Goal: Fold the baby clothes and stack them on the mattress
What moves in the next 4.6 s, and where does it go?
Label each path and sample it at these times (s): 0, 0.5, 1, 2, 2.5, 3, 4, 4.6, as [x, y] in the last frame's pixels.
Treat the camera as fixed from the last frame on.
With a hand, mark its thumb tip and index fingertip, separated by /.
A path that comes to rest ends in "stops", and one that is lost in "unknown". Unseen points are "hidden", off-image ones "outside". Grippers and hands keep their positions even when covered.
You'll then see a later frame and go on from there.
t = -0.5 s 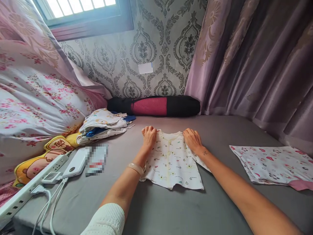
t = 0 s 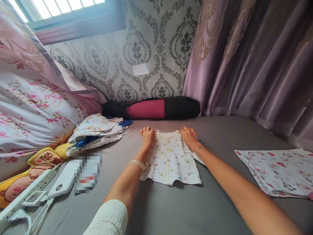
left hand: [154, 131]/[154, 133] [156, 133]/[155, 135] [156, 135]/[153, 134] [138, 174]/[146, 164] [140, 167]/[145, 165] [132, 145]/[134, 144] [146, 176]/[143, 165] [137, 172]/[142, 173]
right hand: [182, 132]/[181, 134] [179, 134]/[180, 135] [181, 134]/[182, 134] [217, 161]/[212, 155] [225, 149]/[222, 143] [213, 147]/[212, 143] [195, 174]/[204, 180] [200, 178]/[205, 181]

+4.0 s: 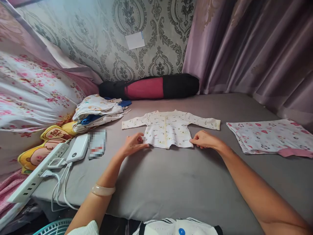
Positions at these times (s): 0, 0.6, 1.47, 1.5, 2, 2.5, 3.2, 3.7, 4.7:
left hand: [148, 144]/[145, 137] [140, 142]/[144, 143] [169, 134]/[169, 127] [169, 134]/[169, 127] [173, 137]/[171, 129] [172, 135]/[168, 126] [174, 133]/[167, 125] [172, 132]/[166, 125] [168, 130]/[160, 123]
right hand: [190, 142]/[197, 146] [194, 144]/[198, 146] [171, 138]/[170, 129] [171, 138]/[170, 129] [172, 130]/[174, 124] [169, 122]/[171, 119] [175, 110]/[174, 112] [168, 111]/[168, 111] [158, 110]/[158, 111]

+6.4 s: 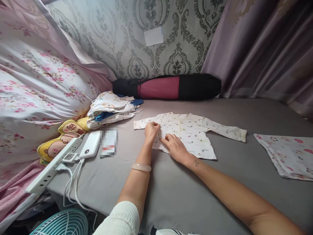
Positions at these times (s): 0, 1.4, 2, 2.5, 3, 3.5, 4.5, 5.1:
left hand: [159, 127]/[159, 127] [183, 137]/[182, 130] [183, 138]/[182, 131] [183, 138]/[182, 131] [185, 136]/[184, 134] [199, 128]/[201, 127] [209, 130]/[205, 121] [210, 131]/[204, 120]
right hand: [166, 144]/[162, 143] [186, 135]/[185, 127] [218, 122]/[210, 121] [242, 128]/[234, 125] [245, 133]/[238, 128] [241, 130]/[239, 128] [236, 108]/[234, 110] [219, 109]/[218, 112]

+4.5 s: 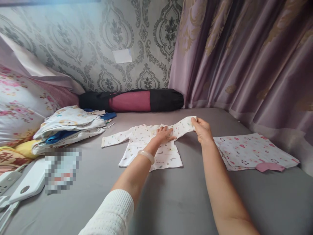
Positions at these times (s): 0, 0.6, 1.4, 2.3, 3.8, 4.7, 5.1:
left hand: [176, 138]/[173, 130] [177, 139]/[172, 129] [151, 135]/[152, 137] [146, 135]/[151, 130] [144, 138]/[149, 134] [148, 140]/[151, 137] [146, 142]/[150, 138]
right hand: [190, 118]/[190, 119] [179, 119]/[179, 121] [162, 132]/[161, 133] [178, 125]/[176, 127] [154, 135]/[160, 129] [162, 132]/[166, 127] [161, 131]/[164, 126]

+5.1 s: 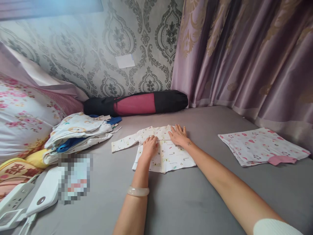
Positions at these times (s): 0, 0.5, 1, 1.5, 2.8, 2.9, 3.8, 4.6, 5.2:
left hand: [156, 144]/[158, 140] [152, 144]/[154, 141] [150, 141]/[150, 137] [147, 139]/[148, 136] [115, 144]/[112, 145] [115, 145]/[113, 146] [114, 132]/[111, 135] [132, 126]/[128, 124] [159, 132]/[159, 127]
right hand: [169, 132]/[171, 127] [164, 132]/[165, 127] [154, 135]/[155, 129] [153, 135]/[154, 130] [142, 136]/[142, 135] [142, 136]/[142, 134] [140, 139]/[141, 134] [145, 128]/[146, 128] [164, 126]/[161, 132]

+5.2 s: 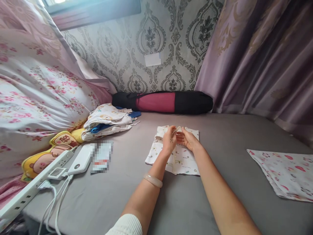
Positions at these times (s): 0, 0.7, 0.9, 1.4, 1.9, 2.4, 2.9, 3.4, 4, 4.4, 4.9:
left hand: [175, 133]/[176, 128] [159, 137]/[162, 135] [160, 138]/[163, 137] [172, 136]/[172, 132] [172, 138]/[170, 132] [173, 134]/[169, 129] [173, 134]/[168, 129] [170, 135]/[166, 129] [166, 133]/[163, 129] [176, 135]/[174, 130] [174, 138]/[171, 132]
right hand: [181, 128]/[177, 133] [184, 133]/[181, 133] [186, 134]/[184, 134] [177, 135]/[176, 130] [174, 138]/[173, 133] [176, 136]/[176, 132] [177, 136]/[177, 132] [183, 136]/[184, 131] [189, 135]/[192, 132] [179, 136]/[180, 131] [177, 137]/[177, 132]

